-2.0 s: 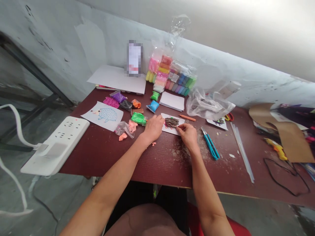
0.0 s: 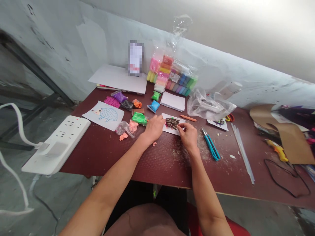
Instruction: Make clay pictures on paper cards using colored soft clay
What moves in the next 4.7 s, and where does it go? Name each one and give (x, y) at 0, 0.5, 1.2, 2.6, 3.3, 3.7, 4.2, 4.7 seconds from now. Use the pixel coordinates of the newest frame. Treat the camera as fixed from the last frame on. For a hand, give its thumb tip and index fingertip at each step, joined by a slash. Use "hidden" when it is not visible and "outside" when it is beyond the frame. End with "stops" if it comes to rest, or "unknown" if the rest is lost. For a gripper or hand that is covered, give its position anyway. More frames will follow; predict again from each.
right hand: (178, 126)/(176, 127) (176, 130)/(177, 131) (180, 130)/(179, 132) (177, 127)/(175, 128) (181, 125)/(179, 125) (185, 121)/(183, 119) (176, 120)/(173, 120) (174, 120)/(171, 121)

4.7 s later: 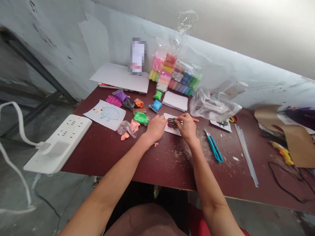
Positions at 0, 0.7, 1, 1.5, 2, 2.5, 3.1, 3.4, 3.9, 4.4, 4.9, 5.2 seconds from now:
opened bag of green clay: (141, 118) (141, 118) (141, 118) (141, 118) (141, 118) (146, 120) (152, 115) (155, 117) (155, 120) (154, 124) (148, 123) (145, 122)
left hand: (164, 123)/(165, 125) (163, 123)/(165, 125) (164, 122)/(165, 124) (163, 123)/(165, 123) (164, 115)/(165, 118) (141, 111)/(147, 113) (149, 107)/(154, 103) (150, 113)/(158, 106) (151, 114)/(161, 107) (149, 117)/(158, 115) (160, 118)/(164, 119) (164, 125)/(166, 126)
right hand: (176, 121)/(174, 121) (181, 122)/(175, 121) (181, 123)/(174, 121) (183, 122)/(176, 120) (169, 118)/(166, 121) (150, 122)/(149, 121) (155, 117)/(153, 115) (159, 118)/(154, 116) (157, 123)/(157, 124) (168, 118)/(170, 121) (184, 119)/(188, 122) (183, 121)/(184, 124)

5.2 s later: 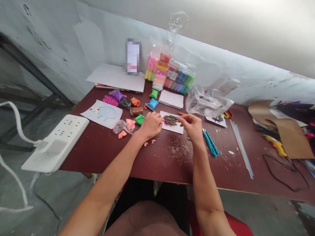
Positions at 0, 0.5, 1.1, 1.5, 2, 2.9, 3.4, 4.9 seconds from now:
opened bag of green clay: (140, 119) (140, 119) (140, 119) (140, 119) (140, 119) (140, 119) (140, 119) (150, 118)
left hand: (160, 122)/(163, 124) (164, 124)/(165, 123) (164, 124)/(164, 123) (163, 123)/(163, 124) (163, 123)/(163, 124) (163, 122)/(164, 124) (162, 122)/(163, 124) (151, 121)/(157, 120)
right hand: (178, 117)/(179, 120) (176, 125)/(174, 125) (173, 125)/(171, 124) (173, 123)/(170, 124) (172, 124)/(170, 122) (173, 122)/(170, 122) (173, 122)/(170, 121) (156, 120)/(153, 121)

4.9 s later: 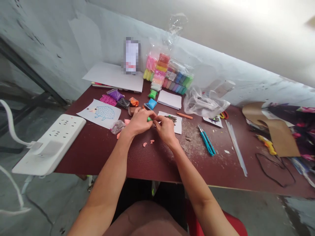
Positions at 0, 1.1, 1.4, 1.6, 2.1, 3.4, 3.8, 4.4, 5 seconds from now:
opened bag of green clay: (149, 119) (143, 117) (141, 116) (141, 116) (141, 116) (141, 116) (141, 116) (141, 116) (146, 118)
left hand: (150, 121)/(156, 120) (157, 121)/(159, 123) (157, 122)/(160, 123) (158, 123)/(159, 125) (158, 123)/(160, 125) (157, 123)/(158, 124) (157, 124)/(159, 124) (157, 123)/(159, 124) (149, 115)/(154, 115)
right hand: (154, 121)/(151, 121) (172, 120)/(169, 119) (174, 118)/(173, 121) (176, 116)/(179, 121) (177, 118)/(173, 117) (175, 117)/(173, 118) (174, 117)/(172, 118) (175, 117)/(171, 118) (176, 116)/(173, 117)

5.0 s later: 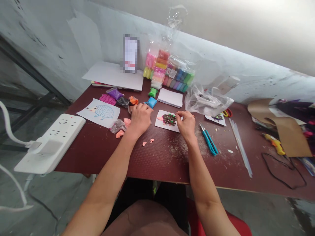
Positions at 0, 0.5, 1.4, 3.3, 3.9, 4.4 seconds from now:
opened bag of green clay: (146, 117) (150, 119) (154, 119) (139, 120) stops
left hand: (149, 113)/(154, 113) (146, 113)/(153, 111) (155, 117)/(156, 114) (159, 121)/(160, 124) stops
right hand: (177, 115)/(174, 115) (159, 122)/(156, 124) (159, 120)/(157, 119) unknown

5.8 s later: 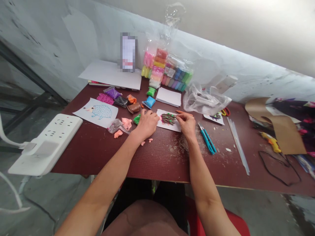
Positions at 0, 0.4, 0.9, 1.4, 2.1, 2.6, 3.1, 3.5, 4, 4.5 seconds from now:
opened bag of green clay: (137, 119) (137, 119) (137, 119) (137, 119) (137, 119) (144, 125) (146, 124) (151, 122) (154, 123) (154, 123)
left hand: (156, 120)/(158, 123) (156, 120)/(158, 123) (156, 120)/(158, 123) (156, 120)/(157, 123) (154, 117)/(156, 120) (144, 113)/(145, 114) (145, 117)/(146, 119) (152, 115)/(153, 117) (153, 113)/(155, 116) (155, 113)/(157, 115)
right hand: (176, 117)/(175, 117) (176, 117)/(174, 117) (176, 118)/(174, 117) (178, 117)/(175, 115) (181, 119)/(176, 117) (168, 118)/(166, 121) (150, 125)/(146, 126) (154, 121)/(153, 120) (153, 122)/(151, 120) (157, 121)/(156, 124)

